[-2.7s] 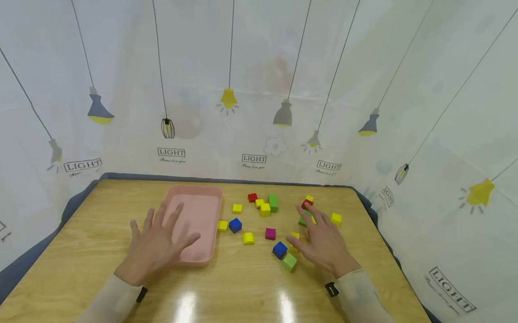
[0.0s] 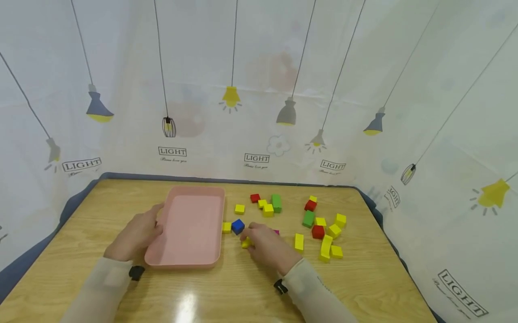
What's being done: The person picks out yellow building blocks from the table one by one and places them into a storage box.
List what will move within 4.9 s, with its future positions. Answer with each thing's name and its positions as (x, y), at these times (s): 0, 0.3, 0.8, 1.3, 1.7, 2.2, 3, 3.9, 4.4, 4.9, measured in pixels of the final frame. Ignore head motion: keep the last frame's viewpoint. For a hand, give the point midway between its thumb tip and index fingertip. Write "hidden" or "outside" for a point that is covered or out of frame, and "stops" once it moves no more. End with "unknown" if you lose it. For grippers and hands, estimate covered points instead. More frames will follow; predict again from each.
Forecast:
yellow half-cylinder block: (246, 243) (243, 238) (230, 230) (201, 239) (173, 258) (168, 256) (173, 257) stops
right hand: (245, 241) (243, 236) (231, 229) (203, 239) (176, 254) (171, 254) (211, 229) (225, 224) stops

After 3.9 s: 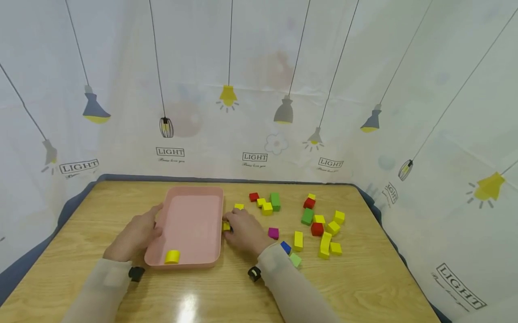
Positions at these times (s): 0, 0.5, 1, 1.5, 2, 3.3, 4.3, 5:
flat yellow square block: (227, 226) (226, 227) (227, 225) (230, 222) (226, 219) (195, 254) stops
right hand: (225, 223) (226, 224) (228, 222) (230, 220) (227, 217) (201, 243) (267, 223) (290, 234)

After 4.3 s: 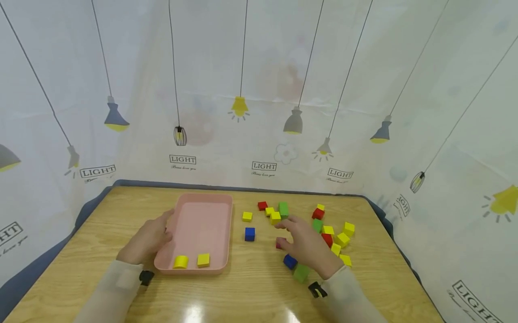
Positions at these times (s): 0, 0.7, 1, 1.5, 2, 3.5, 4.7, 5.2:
long yellow rectangular block: (306, 250) (306, 250) (306, 249) (306, 249) (306, 249) (249, 237) (214, 257) (215, 257)
right hand: (275, 231) (298, 243) (298, 246) (299, 246) (299, 244) (243, 235) (213, 248) (224, 243)

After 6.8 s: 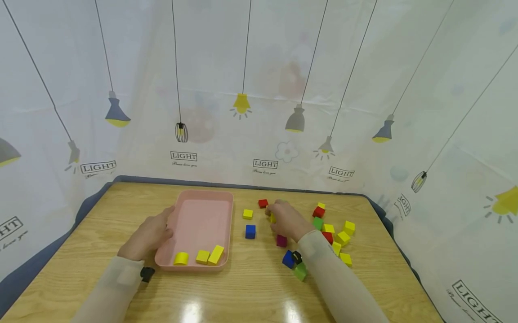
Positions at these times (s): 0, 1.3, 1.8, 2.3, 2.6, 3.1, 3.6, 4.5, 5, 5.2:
yellow cube block: (273, 218) (268, 219) (256, 216) (233, 218) (217, 225) (190, 241) stops
right hand: (269, 218) (266, 217) (255, 215) (234, 216) (218, 224) (192, 238) (189, 239) (228, 206) (242, 206) (242, 209)

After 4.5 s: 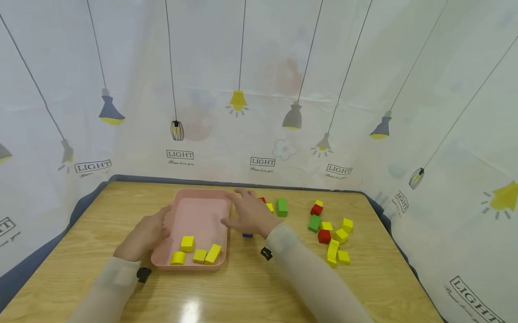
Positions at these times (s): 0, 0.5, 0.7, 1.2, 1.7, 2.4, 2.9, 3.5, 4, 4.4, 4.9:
flat yellow square block: (245, 212) (245, 212) (243, 211) (245, 217) (243, 217) (242, 213) (233, 212) (214, 225) (200, 239) (200, 243) (201, 244)
right hand: (225, 205) (239, 205) (239, 208) (246, 215) (245, 214) (241, 210) (232, 210) (214, 226) (201, 239) (201, 239) (210, 230)

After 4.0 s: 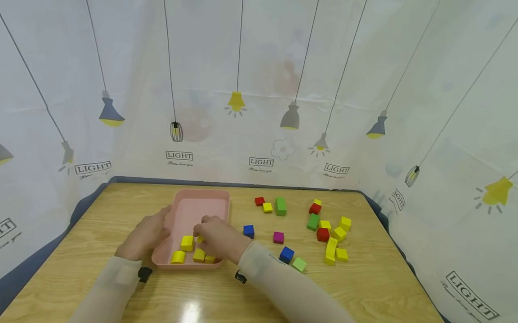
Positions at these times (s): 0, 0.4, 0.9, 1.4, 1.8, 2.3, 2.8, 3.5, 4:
small yellow block: (267, 207) (267, 207) (267, 207) (267, 207) (266, 208) (264, 210) (263, 211) (261, 215) (258, 215)
right hand: (201, 238) (201, 239) (209, 230) (229, 216) (245, 208) (259, 206) (262, 210) (261, 213) (258, 213)

